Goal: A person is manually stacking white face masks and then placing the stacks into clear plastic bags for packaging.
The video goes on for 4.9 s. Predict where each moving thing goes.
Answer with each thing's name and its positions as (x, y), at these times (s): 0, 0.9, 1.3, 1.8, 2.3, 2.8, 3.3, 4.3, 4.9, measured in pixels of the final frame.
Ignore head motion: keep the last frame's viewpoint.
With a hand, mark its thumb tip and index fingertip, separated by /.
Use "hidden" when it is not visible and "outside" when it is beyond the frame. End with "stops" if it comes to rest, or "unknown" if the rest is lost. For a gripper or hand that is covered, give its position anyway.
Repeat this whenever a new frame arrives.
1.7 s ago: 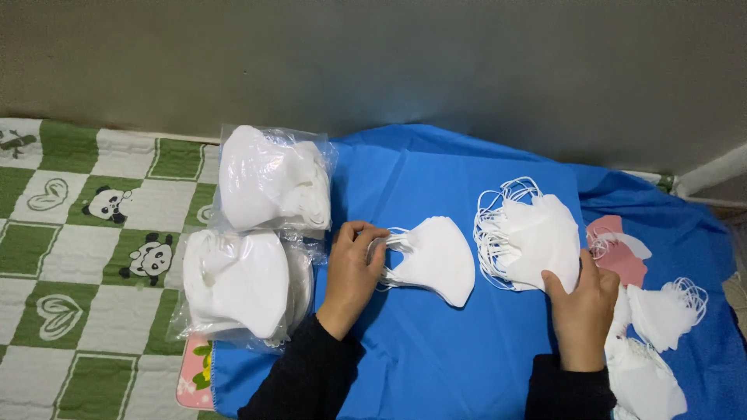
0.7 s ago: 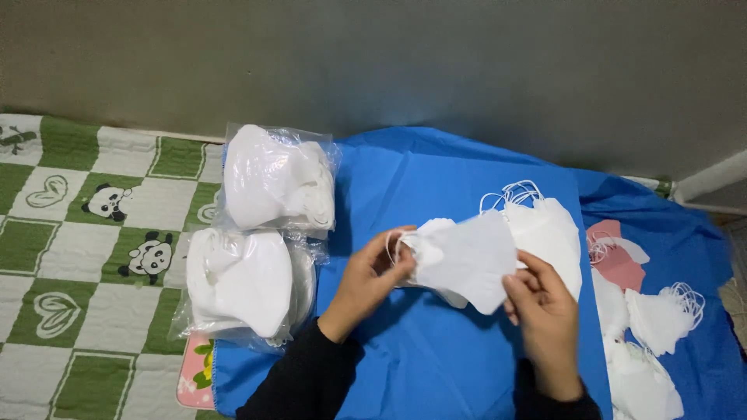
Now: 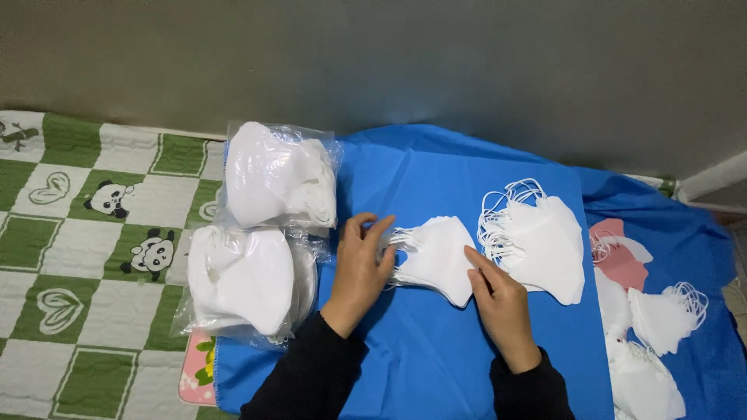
white face mask: (549, 245) (549, 245) (549, 245) (544, 245) (540, 256) (456, 260) (442, 255) stops
left hand: (393, 252)/(392, 220) (384, 251)/(383, 235) (394, 250)/(388, 227) (395, 251)/(391, 227) (412, 258)/(408, 226) (411, 265)/(415, 230) (390, 247)/(397, 231) (386, 248)/(387, 228) (391, 248)/(387, 221)
right hand: (469, 275)/(468, 251) (480, 274)/(483, 251) (545, 277)/(580, 257) (545, 280)/(573, 255) (554, 285)/(561, 258) (495, 288)/(488, 264) (468, 273)/(469, 252) (503, 269)/(505, 247) (542, 278)/(582, 257)

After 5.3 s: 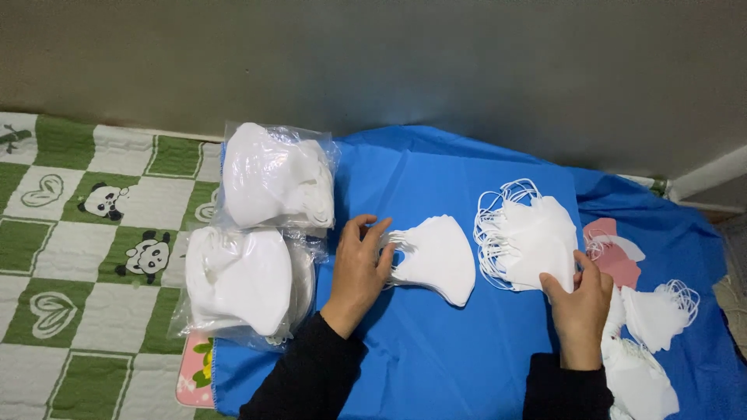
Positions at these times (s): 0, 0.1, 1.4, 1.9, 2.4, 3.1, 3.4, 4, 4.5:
white face mask: (543, 243) (545, 244) (454, 251) (439, 252) stops
white face mask: hidden hidden (545, 242) (545, 242) (545, 242) (545, 242) (543, 241) (553, 252) (565, 259)
left hand: (392, 248)/(387, 223) (392, 248)/(388, 222) (398, 245)/(404, 230) (387, 243)/(392, 228) (391, 248)/(387, 228) (398, 246)/(386, 222) (398, 247)/(387, 223) (402, 244)/(393, 220) (409, 247)/(400, 217)
right hand: (543, 279)/(578, 256) (550, 280)/(576, 259) (488, 270)/(498, 237) (463, 270)/(467, 247) (470, 275)/(474, 249) (538, 277)/(583, 250) (550, 276)/(578, 250) (588, 275)/(600, 258) (616, 280)/(621, 279)

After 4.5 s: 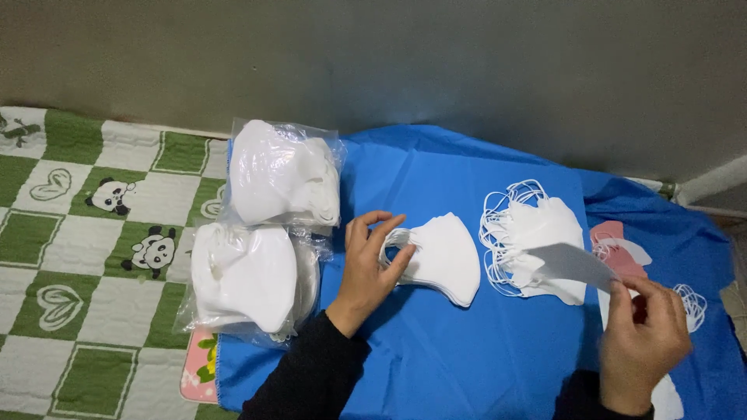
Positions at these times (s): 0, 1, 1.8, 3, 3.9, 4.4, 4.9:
white face mask: (570, 264) (443, 253) (443, 255) (447, 256) hidden hidden hidden
white face mask: hidden (549, 247) (549, 247) (584, 257) (456, 254) (445, 255) (446, 258)
left hand: (412, 248)/(403, 218) (399, 245)/(403, 227) (393, 255)/(393, 228) (403, 250)/(396, 221) (404, 247)/(408, 229) (393, 240)/(398, 230) (417, 255)/(399, 226)
right hand: (620, 285)/(625, 285) (481, 272)/(482, 247) (476, 278)/(474, 252) (610, 280)/(619, 263) (493, 273)/(502, 239) (467, 278)/(482, 251) (463, 277)/(486, 247)

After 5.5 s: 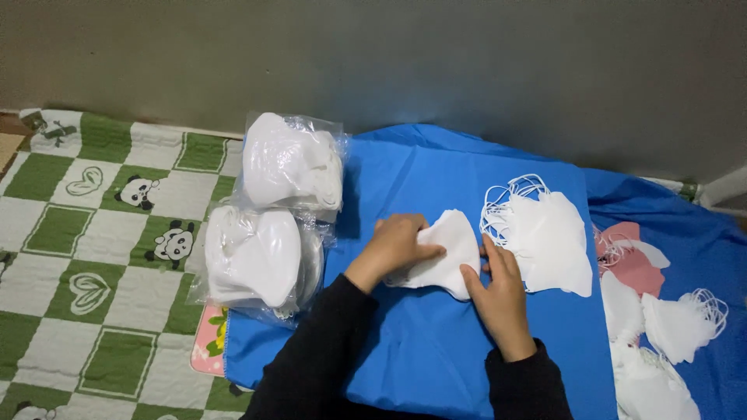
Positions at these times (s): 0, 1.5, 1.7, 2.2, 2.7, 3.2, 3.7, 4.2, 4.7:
stack of white face masks: (444, 254) (454, 327) (457, 321) (459, 326) (460, 328) (458, 326) (463, 323) (465, 322) (458, 333)
left hand: (442, 251)/(424, 237) (456, 340)/(460, 285) (448, 343)/(448, 279) (451, 339)/(460, 285) (450, 339)/(462, 286) (451, 335)/(470, 294) (463, 335)/(464, 307) (451, 330)/(461, 311) (464, 367)/(467, 359)
right hand: (462, 266)/(484, 236) (466, 355)/(496, 306) (473, 354)/(509, 307) (459, 354)/(503, 311) (457, 351)/(501, 310) (453, 352)/(491, 307) (467, 350)/(517, 307) (486, 351)/(531, 299) (505, 345)/(509, 299)

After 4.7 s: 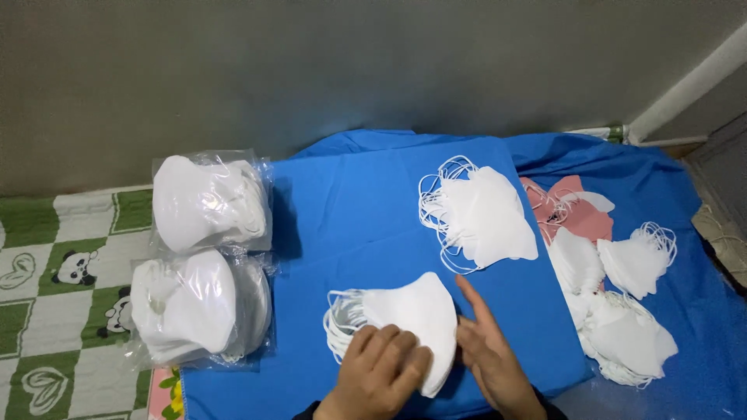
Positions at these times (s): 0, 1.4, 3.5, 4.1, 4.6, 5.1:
stack of white face masks: (414, 327) (418, 324) (415, 309) stops
clear plastic bag: hidden hidden hidden hidden (718, 415) (505, 286)
left hand: (424, 360)/(424, 350) (425, 340)/(411, 306) (371, 303)/(360, 283) (370, 304)/(359, 286) (367, 300)/(357, 282) (417, 307)/(404, 233)
right hand: (456, 328)/(459, 280) (436, 336)/(439, 290) outside unknown

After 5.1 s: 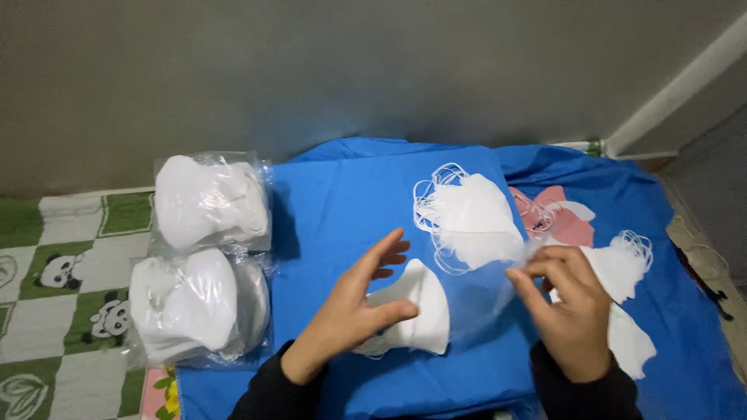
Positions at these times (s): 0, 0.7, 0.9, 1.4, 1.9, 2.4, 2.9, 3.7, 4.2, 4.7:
stack of white face masks: (414, 310) (414, 310) (414, 310) (414, 310) (410, 309) (409, 310) (405, 313) (389, 281) stops
clear plastic bag: (496, 286) (384, 181) (362, 197) (371, 219) (354, 219) (352, 221) (364, 221) (369, 223) (368, 225) (371, 219)
left hand: (416, 305)/(401, 235) (335, 222)/(304, 199) (337, 232)/(285, 193) (354, 238)/(363, 214) (358, 247)/(349, 242) (352, 250)/(352, 239) (366, 248)/(367, 233) (375, 256)/(377, 249) stops
right hand: (510, 279)/(524, 280) (443, 273)/(451, 246) (421, 313)/(446, 264) (416, 317)/(443, 270) (417, 317)/(440, 280) (418, 321)/(437, 278) (415, 327)/(419, 278) (403, 291)/(393, 263) (401, 293)/(392, 269) (403, 292)/(398, 273)

